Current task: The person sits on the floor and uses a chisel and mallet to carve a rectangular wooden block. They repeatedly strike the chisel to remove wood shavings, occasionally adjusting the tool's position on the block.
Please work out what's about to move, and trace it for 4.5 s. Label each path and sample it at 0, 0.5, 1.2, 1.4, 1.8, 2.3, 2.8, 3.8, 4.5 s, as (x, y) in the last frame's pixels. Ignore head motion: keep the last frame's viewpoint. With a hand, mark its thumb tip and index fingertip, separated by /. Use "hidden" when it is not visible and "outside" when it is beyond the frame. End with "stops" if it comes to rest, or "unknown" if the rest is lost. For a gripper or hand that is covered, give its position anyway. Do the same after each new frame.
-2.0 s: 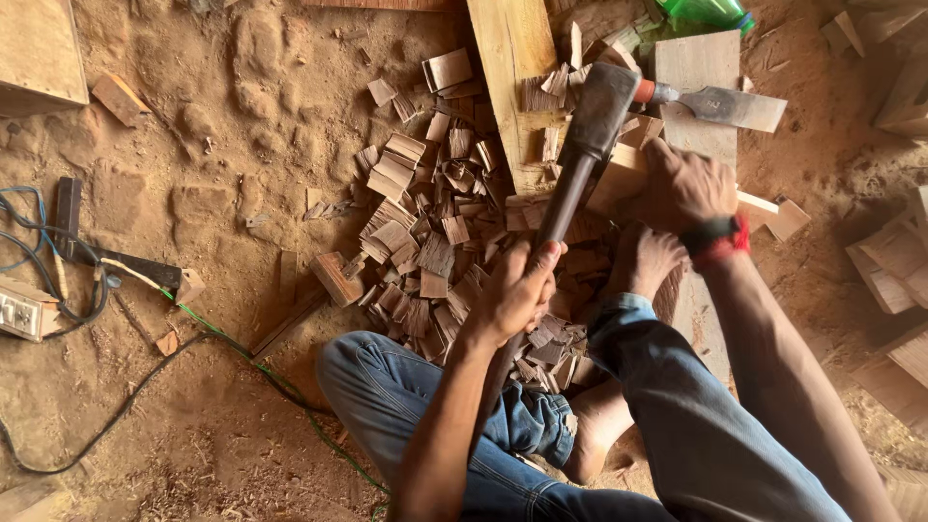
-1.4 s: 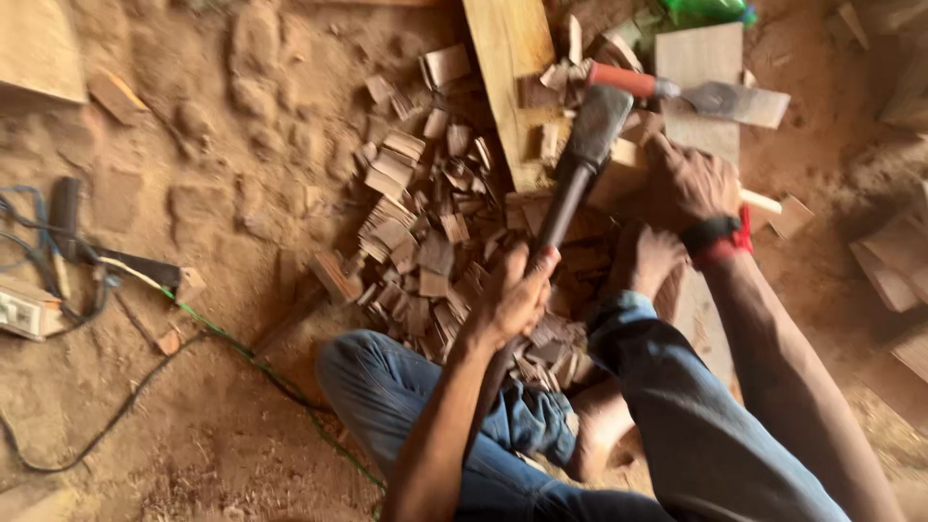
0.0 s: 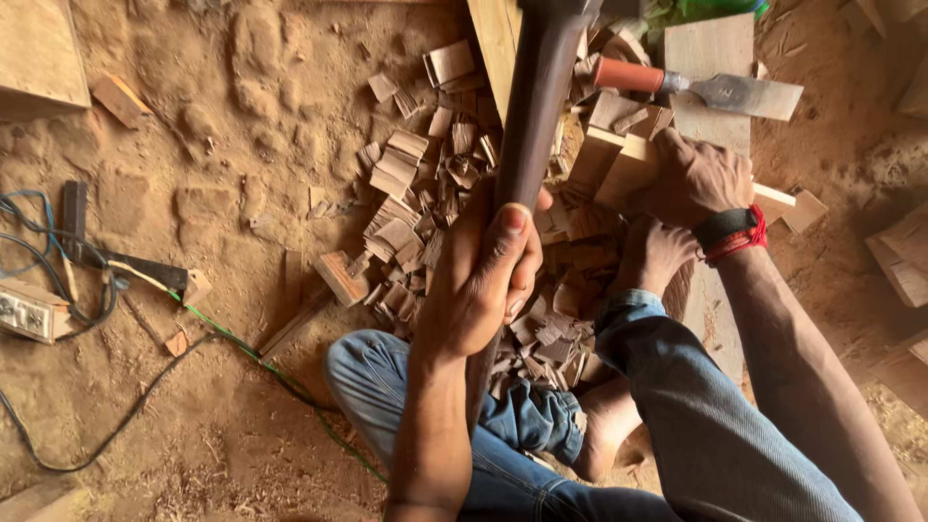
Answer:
adze with dark handle and steel head: (531, 130) (570, 138) (565, 117) (579, 191) (569, 118) (540, 102) (571, 131) (552, 186) (557, 158)
left hand: (508, 220)/(539, 217) (545, 216)/(560, 232) (529, 224)/(553, 234) (569, 228)/(572, 246) (538, 216)/(557, 219) (514, 208)/(539, 222) (542, 221)/(557, 239) stops

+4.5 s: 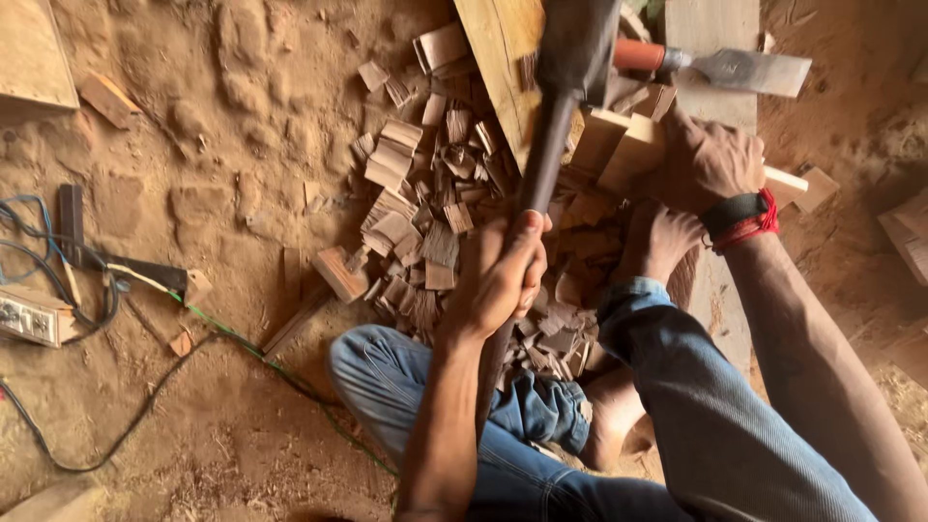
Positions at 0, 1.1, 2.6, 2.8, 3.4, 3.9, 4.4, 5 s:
adze with dark handle and steel head: (547, 152) (574, 189) (484, 258) (488, 255) (472, 247) (473, 261) (495, 265) (475, 257)
wooden block with cut tenons: (673, 158) (685, 154) (669, 165) (745, 126) outside stops
left hand: (530, 224)/(546, 240) (565, 238)/(566, 257) (478, 310)/(466, 311) (477, 310)/(462, 310) (466, 300)/(452, 294) (469, 311)/(452, 309) (493, 315)/(471, 304) (476, 305)/(455, 312)
right hand: (631, 187)/(674, 130) (638, 183)/(681, 115) (623, 111)/(619, 93) (803, 75)/(801, 43) (814, 298)/(848, 289) (690, 209)/(710, 185) (640, 227)/(650, 195) (674, 204)/(700, 160)

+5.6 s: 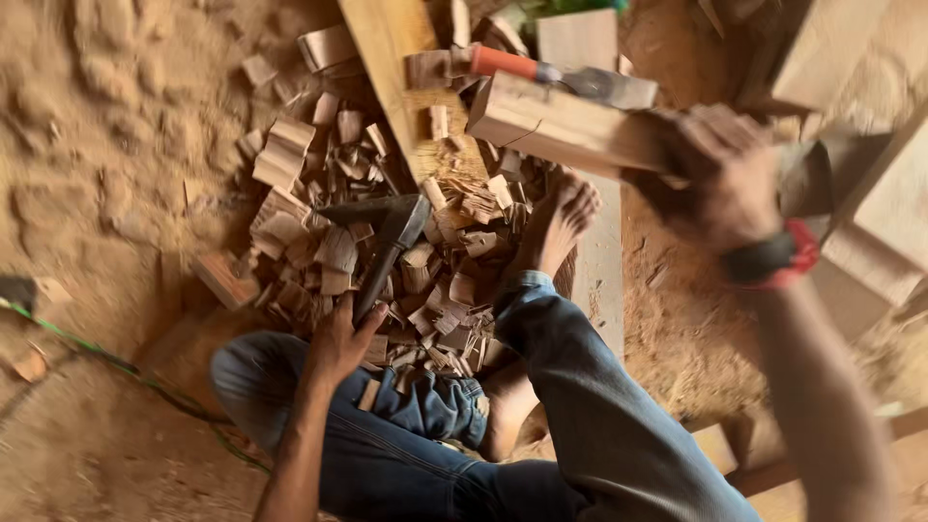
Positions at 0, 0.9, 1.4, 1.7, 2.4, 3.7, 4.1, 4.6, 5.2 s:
adze with dark handle and steel head: (381, 268) (348, 288) (349, 283) (355, 282) (298, 300) (290, 303) (290, 303) (358, 289) (350, 284)
chisel with orange handle: (560, 78) (560, 78) (560, 78) (560, 78) (560, 116) (568, 155) (558, 154) (594, 116) (495, 124)
rectangular wooden block: (594, 133) (541, 186) (540, 176) (554, 182) stops
left hand: (379, 308)/(360, 311) (390, 310)/(371, 314) (390, 309)/(372, 314) (394, 309)/(378, 307) (394, 285)/(360, 265) (457, 197)/(453, 173) (423, 244)/(406, 228) (404, 273)/(404, 280) (401, 270)/(407, 270)
right hand: (626, 168)/(652, 118) (563, 198)/(536, 172) (559, 203)/(536, 160) (561, 175)/(537, 115) (485, 158)/(478, 116) (485, 153)/(515, 139) (486, 187)/(504, 151) (525, 139)/(563, 84) (419, 119)/(462, 130)

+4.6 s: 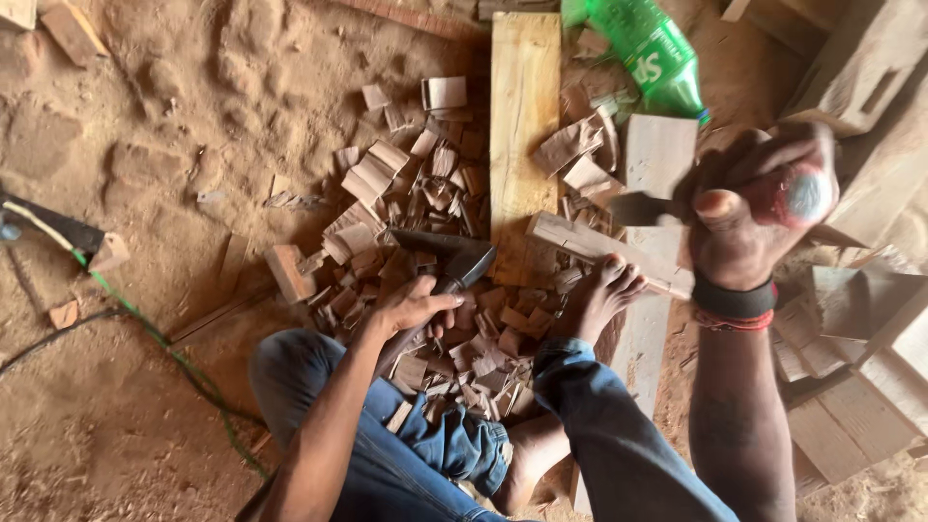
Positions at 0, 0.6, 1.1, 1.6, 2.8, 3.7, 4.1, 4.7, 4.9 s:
adze with dark handle and steel head: (435, 297) (434, 290) (442, 300) (324, 485) (346, 311) (325, 276) (214, 163) hidden (611, 288)
chisel with orange handle: (725, 203) (644, 186) (608, 206) (605, 223) (590, 238) (627, 180) (629, 191) (597, 217) (607, 227)
left hand: (457, 297)/(451, 304) (458, 293)/(458, 295) (463, 310)/(454, 299) (329, 321)/(304, 257) (495, 266)/(477, 259) (464, 254)/(436, 271) (449, 267)/(432, 265) (532, 198)/(534, 182) (552, 247)/(565, 205)
right hand: (703, 204)/(734, 170) (625, 163)/(638, 182) (578, 192)/(588, 187) (553, 210)/(570, 211) (594, 213)/(577, 217) (584, 156)/(596, 160) (571, 184)/(595, 185) (567, 208)/(601, 166) (571, 227)/(590, 189)

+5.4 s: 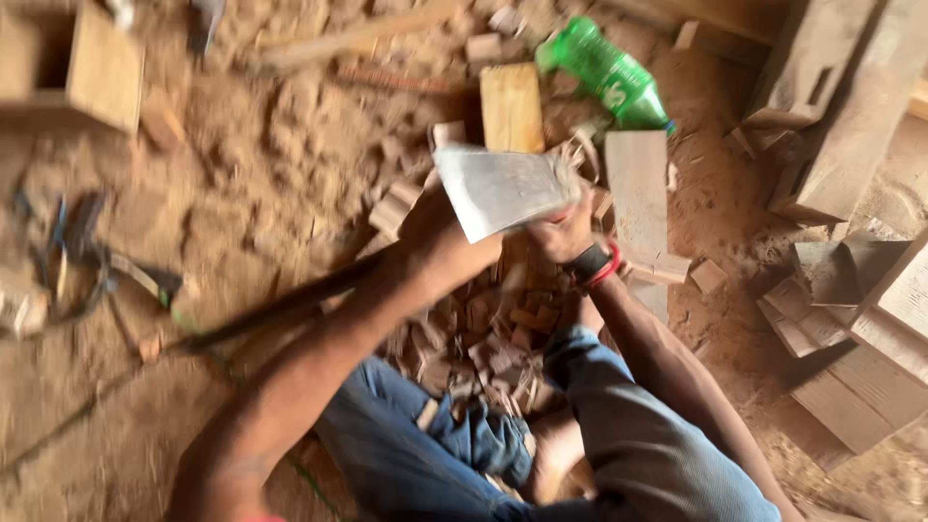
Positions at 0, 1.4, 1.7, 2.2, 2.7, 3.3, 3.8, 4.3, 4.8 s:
adze with dark handle and steel head: (486, 206) (429, 188) (378, 221) (381, 259) (384, 263) (380, 266) (397, 240) (251, 82) (358, 224)
chisel with orange handle: (554, 218) (538, 226) (583, 187) (585, 146) (562, 137) (569, 132) (555, 155) (560, 194) (543, 211)
left hand: (514, 182)/(528, 162) (497, 219)/(496, 203) (482, 220)/(483, 206) (485, 233)/(482, 227) (494, 234)/(484, 232) (491, 239)/(488, 229) (484, 239)/(487, 221) (495, 175)/(474, 141) (461, 167)/(430, 169)
right hand: (534, 220)/(546, 180) (527, 241)/(525, 213) (552, 188)/(559, 178) (554, 111)/(576, 127) (523, 113)/(545, 121) (535, 111)/(552, 116) (527, 144)/(544, 114) (535, 207)/(544, 194) (519, 211)/(525, 201)

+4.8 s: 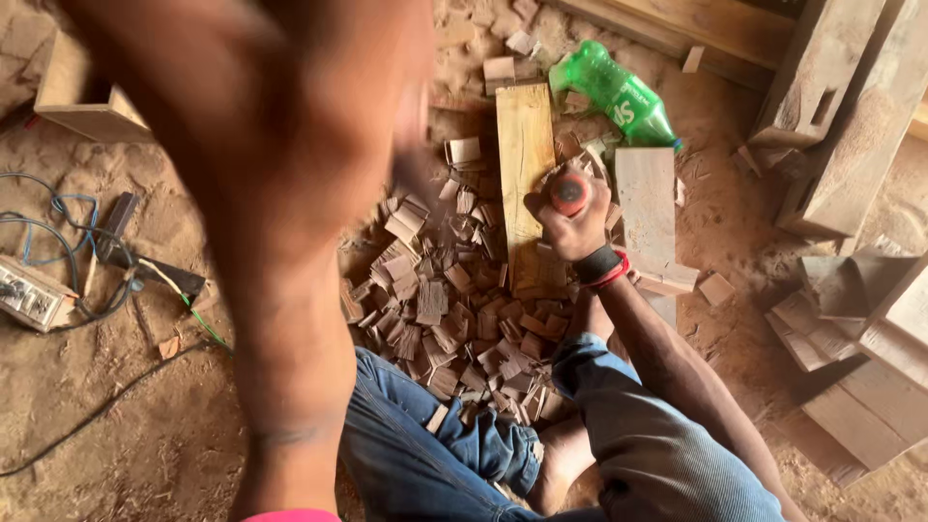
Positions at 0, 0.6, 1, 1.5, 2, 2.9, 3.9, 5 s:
adze with dark handle and steel head: (413, 174) (370, 138) (510, 177) (524, 177) (368, 53) (517, 221) (410, 219) (507, 167)
chisel with orange handle: (564, 200) (567, 204) (581, 203) (572, 208) (570, 203) hidden (623, 166) hidden
left hand: (511, 124)/(481, 126) (460, 139)/(455, 127) (528, 229)/(515, 225) (515, 207)/(513, 173) (519, 108)/(523, 128) (519, 207)/(504, 195) (497, 212)/(484, 192) (576, 193)/(549, 159)
right hand: (541, 200)/(547, 190) (542, 204)/(553, 204) (552, 203)/(563, 189) (554, 207)/(569, 183) (550, 220)/(569, 187) (539, 226)/(538, 202) (617, 134)/(636, 146) (543, 202)/(554, 191)

